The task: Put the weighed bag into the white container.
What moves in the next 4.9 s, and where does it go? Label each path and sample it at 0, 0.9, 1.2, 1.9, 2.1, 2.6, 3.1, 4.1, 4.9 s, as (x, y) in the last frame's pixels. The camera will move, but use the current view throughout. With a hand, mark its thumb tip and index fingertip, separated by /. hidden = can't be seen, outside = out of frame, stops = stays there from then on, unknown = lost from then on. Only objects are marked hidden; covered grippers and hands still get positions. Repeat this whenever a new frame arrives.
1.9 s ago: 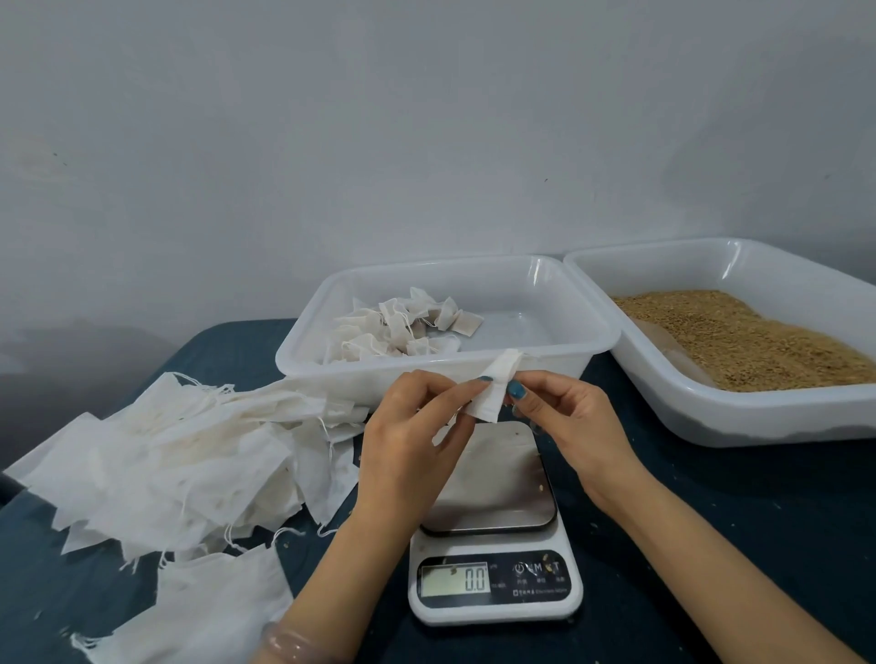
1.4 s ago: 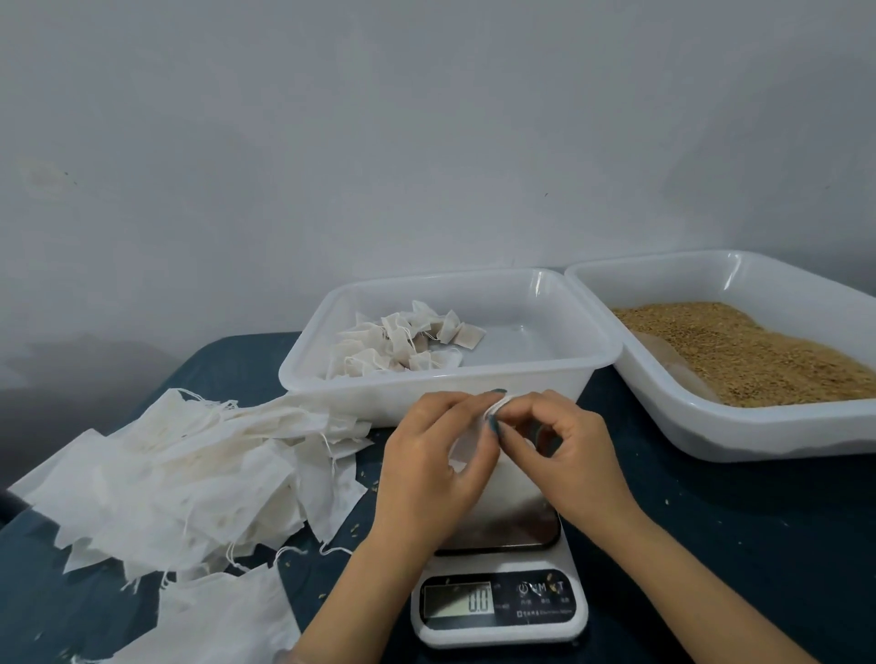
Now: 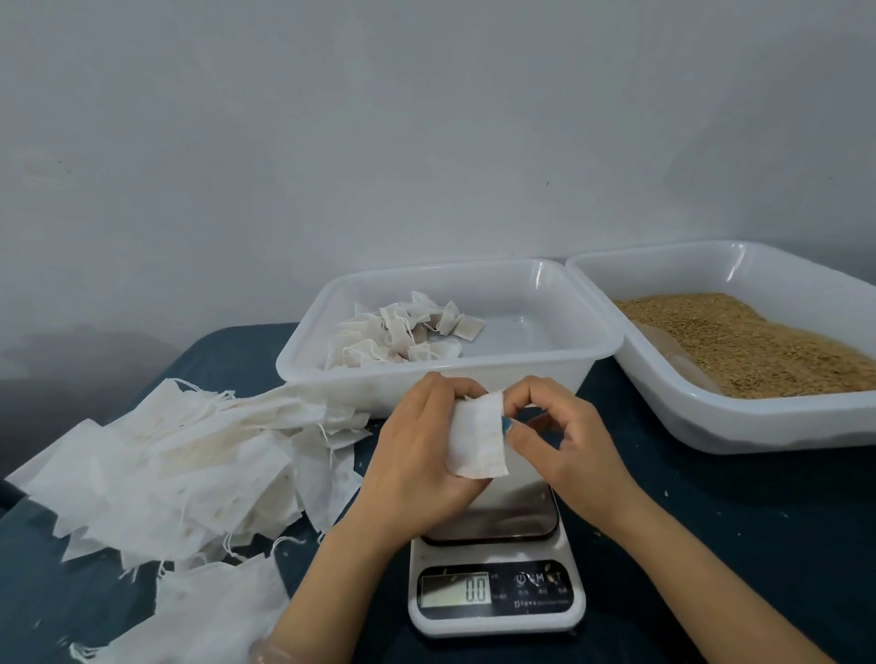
white drawstring filter bag: (475, 435) (468, 437) (465, 441) (463, 432) (456, 431) (456, 425) (454, 432) (449, 430) (407, 402)
clear plastic scoop: (672, 356) (672, 356) (672, 356) (672, 356) (672, 356) (664, 345) (682, 340) (683, 329) (518, 373)
left hand: (499, 451)/(481, 397) (479, 452)/(473, 414) (495, 465)/(488, 433) (475, 452)/(458, 427) (462, 447)/(453, 422) (465, 444)/(450, 419) (465, 451)/(448, 428) (469, 447)/(448, 425) (426, 416)/(415, 390)
right hand: (507, 428)/(498, 425) (489, 461)/(478, 443) (494, 447)/(476, 434) (503, 437)/(486, 438) (534, 427)/(495, 414) (679, 353)/(692, 362) (695, 359)/(720, 363) (688, 340)/(698, 366) (607, 378)/(564, 364)

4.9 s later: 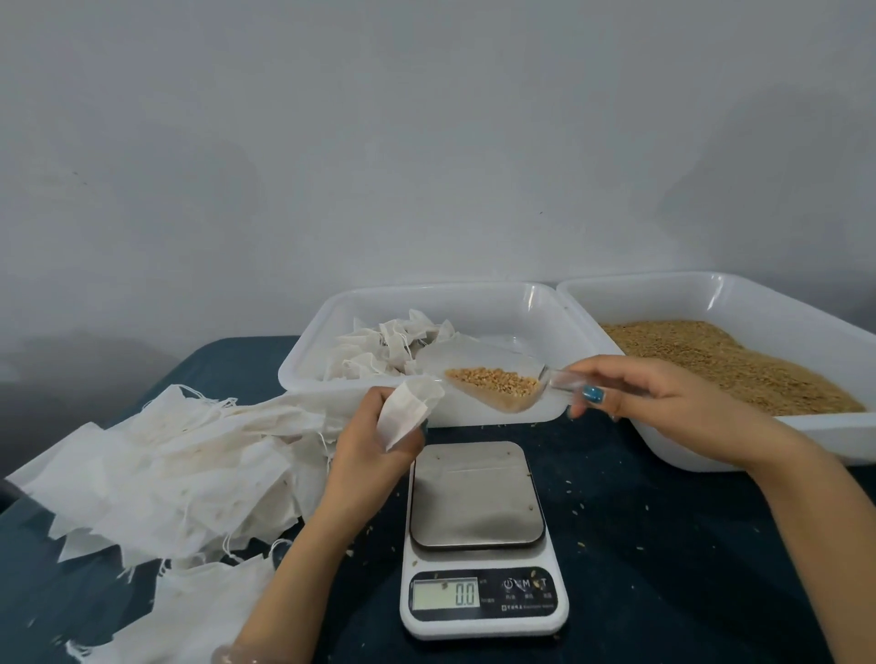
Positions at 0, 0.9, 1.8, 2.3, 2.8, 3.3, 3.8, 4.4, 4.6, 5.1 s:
white drawstring filter bag: (404, 413) (429, 442) (431, 446) (427, 447) (424, 446) (420, 446) (390, 434) (381, 457) (394, 442) (480, 463)
clear plastic scoop: (509, 387) (514, 400) (501, 387) (492, 385) (495, 384) (494, 383) (517, 348) (665, 375) (663, 377) (660, 382)
left hand: (422, 427)/(412, 402) (453, 456)/(439, 426) (465, 453)/(453, 433) (460, 447)/(455, 430) (455, 442)/(450, 429) (453, 443)/(444, 430) (406, 396)/(427, 408) (405, 401)/(414, 393) (408, 399)/(407, 409) (469, 414)/(480, 424)
right hand: (591, 394)/(552, 381) (587, 354)/(540, 354) (563, 321)/(518, 317) (566, 315)/(512, 311) (571, 312)/(516, 309) (577, 328)/(530, 326) (591, 362)/(568, 343) (705, 386)/(714, 404) (667, 368)/(678, 382) (507, 417)/(506, 439)

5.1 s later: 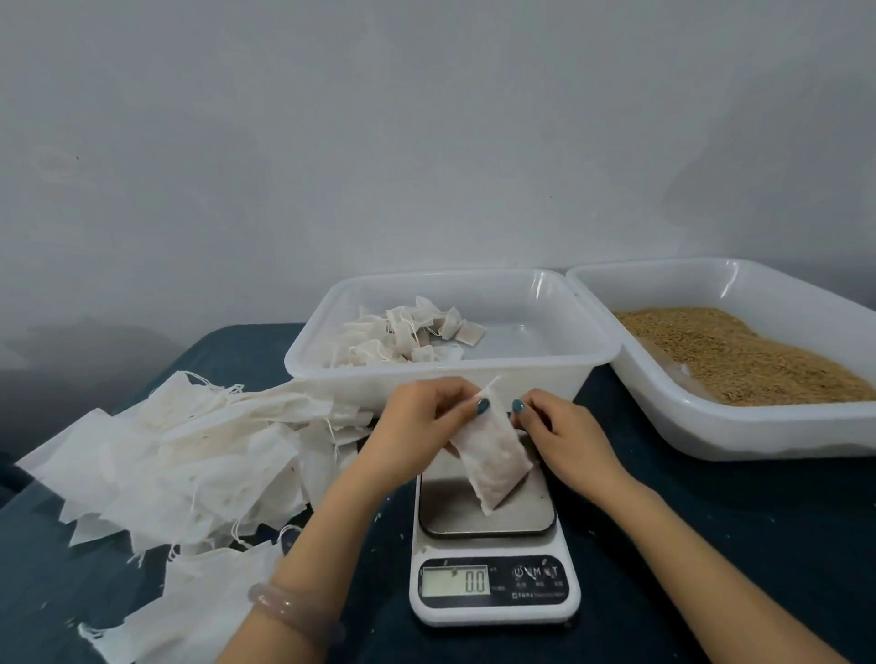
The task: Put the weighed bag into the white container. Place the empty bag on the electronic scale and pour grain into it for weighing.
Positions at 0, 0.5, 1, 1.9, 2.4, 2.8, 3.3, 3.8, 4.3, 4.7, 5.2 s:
white drawstring filter bag: (490, 450) (478, 457) (478, 457) (428, 436) (336, 311) (326, 339) (317, 350) stops
white drawstring filter bag: hidden hidden hidden hidden hidden hidden hidden (370, 373) (469, 423) (492, 430) (487, 419)
left hand: (479, 401)/(490, 411) (439, 400)/(445, 394) (437, 402)/(435, 403) (415, 400)/(407, 393) (297, 285)/(339, 282) (335, 339)/(322, 359) (321, 446)/(327, 398) (360, 347)/(351, 365) (460, 384)/(464, 393) (475, 392)/(475, 399) (476, 399)/(467, 414)
right hand: (517, 405)/(516, 426) (535, 402)/(534, 429) (537, 405)/(537, 430) (535, 407)/(534, 433) (529, 407)/(528, 431) (529, 409)/(528, 435) (526, 412)/(526, 436) (526, 412)/(526, 436) (516, 400)/(507, 436) (501, 414)/(495, 426) (503, 413)/(498, 412)

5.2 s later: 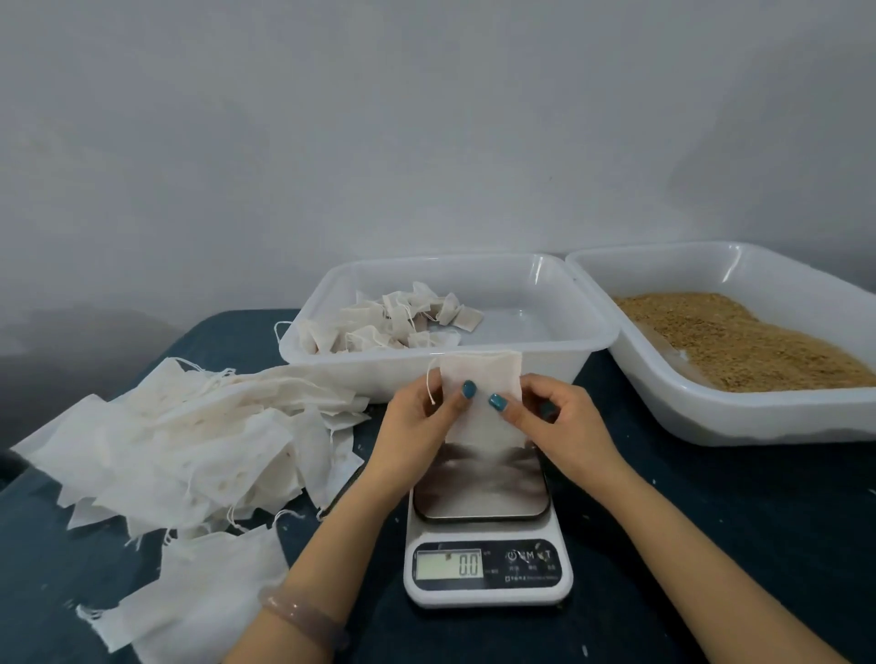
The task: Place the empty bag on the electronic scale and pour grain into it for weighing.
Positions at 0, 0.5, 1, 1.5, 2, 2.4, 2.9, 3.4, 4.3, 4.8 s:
white drawstring filter bag: (482, 405) (475, 425) (466, 432) (477, 408) (471, 406) (471, 413) stops
clear plastic scoop: (671, 355) (671, 355) (671, 355) (671, 355) (671, 355) (671, 355) (671, 355) (673, 344) (676, 326) (789, 331)
left hand: (470, 385)/(462, 400) (449, 401)/(446, 409) (465, 410)/(456, 425) (498, 450)/(470, 374) (476, 431)/(466, 391) (479, 436)/(478, 400) (480, 431)/(474, 410) (468, 434)/(467, 407) (471, 433)/(464, 409) (466, 435)/(461, 412)
right hand: (498, 399)/(494, 398) (493, 407)/(489, 399) (489, 429)/(481, 418) (516, 372)/(493, 399) (480, 428)/(492, 396) (488, 412)/(491, 406) (491, 408)/(489, 392) (594, 328)/(561, 341) (688, 352)/(701, 362) (795, 370)/(797, 362)

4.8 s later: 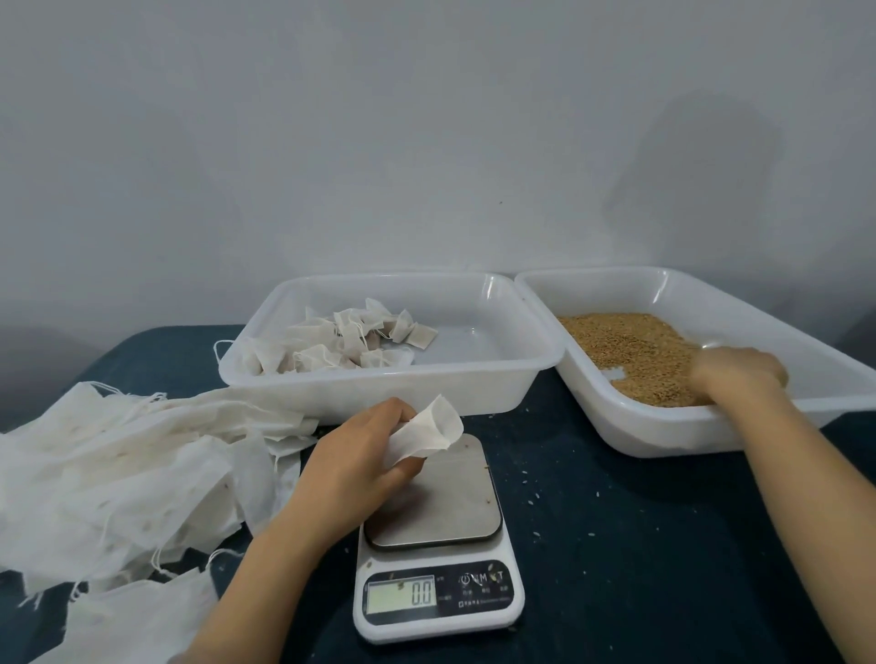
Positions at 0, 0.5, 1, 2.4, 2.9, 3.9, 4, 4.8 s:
white drawstring filter bag: (422, 434) (423, 433) (425, 434) (371, 422) (373, 435) (385, 438) (385, 440) (375, 433)
clear plastic scoop: (709, 350) (655, 338) (624, 375) (481, 410) (456, 400) (468, 384) stops
left hand: (419, 456)/(414, 433) (419, 457)/(414, 432) (422, 459)/(417, 435) (369, 449)/(377, 429) (399, 448)/(388, 436) (418, 453)/(417, 434) (418, 454)/(413, 439) (413, 444)/(408, 432)
right hand: (714, 385)/(716, 377) (679, 363)/(669, 356) (626, 370)/(634, 392) (568, 414)/(543, 392) (528, 382)/(510, 368) (527, 343)/(495, 318) (522, 352)/(495, 319) (553, 344)/(527, 317)

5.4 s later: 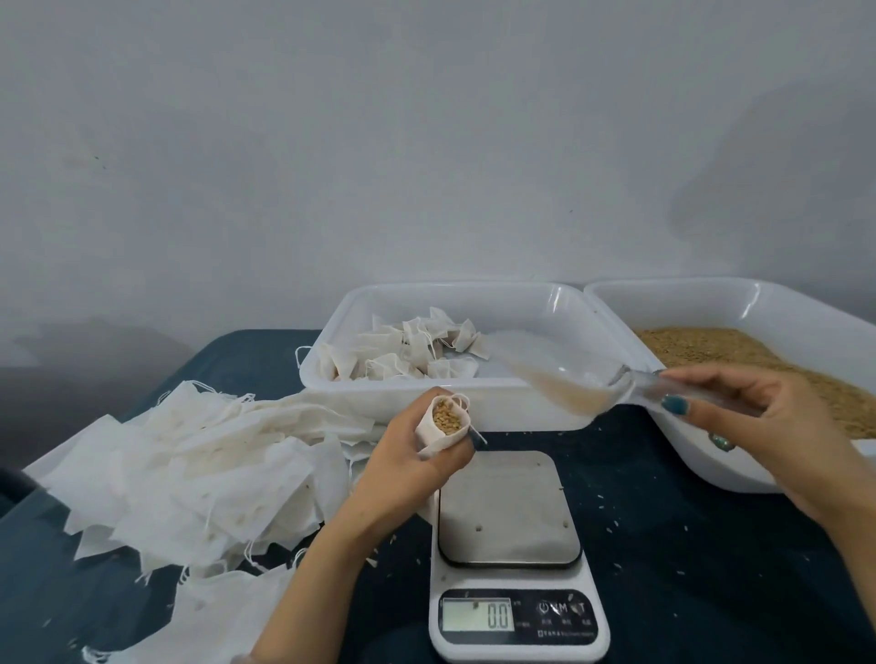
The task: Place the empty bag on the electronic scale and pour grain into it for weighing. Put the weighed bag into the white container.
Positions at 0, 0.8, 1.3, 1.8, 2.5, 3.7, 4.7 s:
white drawstring filter bag: (439, 433) (427, 416) (479, 432) (498, 453) (496, 480) (498, 487) (465, 311)
clear plastic scoop: (575, 383) (663, 386) (715, 388) stops
left hand: (476, 441)/(465, 434) (456, 399)/(449, 406) (487, 397)/(496, 401) (508, 389)/(534, 388) (479, 440)/(480, 429) (494, 456)/(496, 435) (458, 283)/(469, 272)
right hand: (680, 411)/(659, 373) (617, 365)/(607, 347) (511, 417)/(490, 392) (511, 420)/(501, 390) (520, 425)/(523, 435) (548, 400)/(535, 427) (545, 399)/(531, 428)

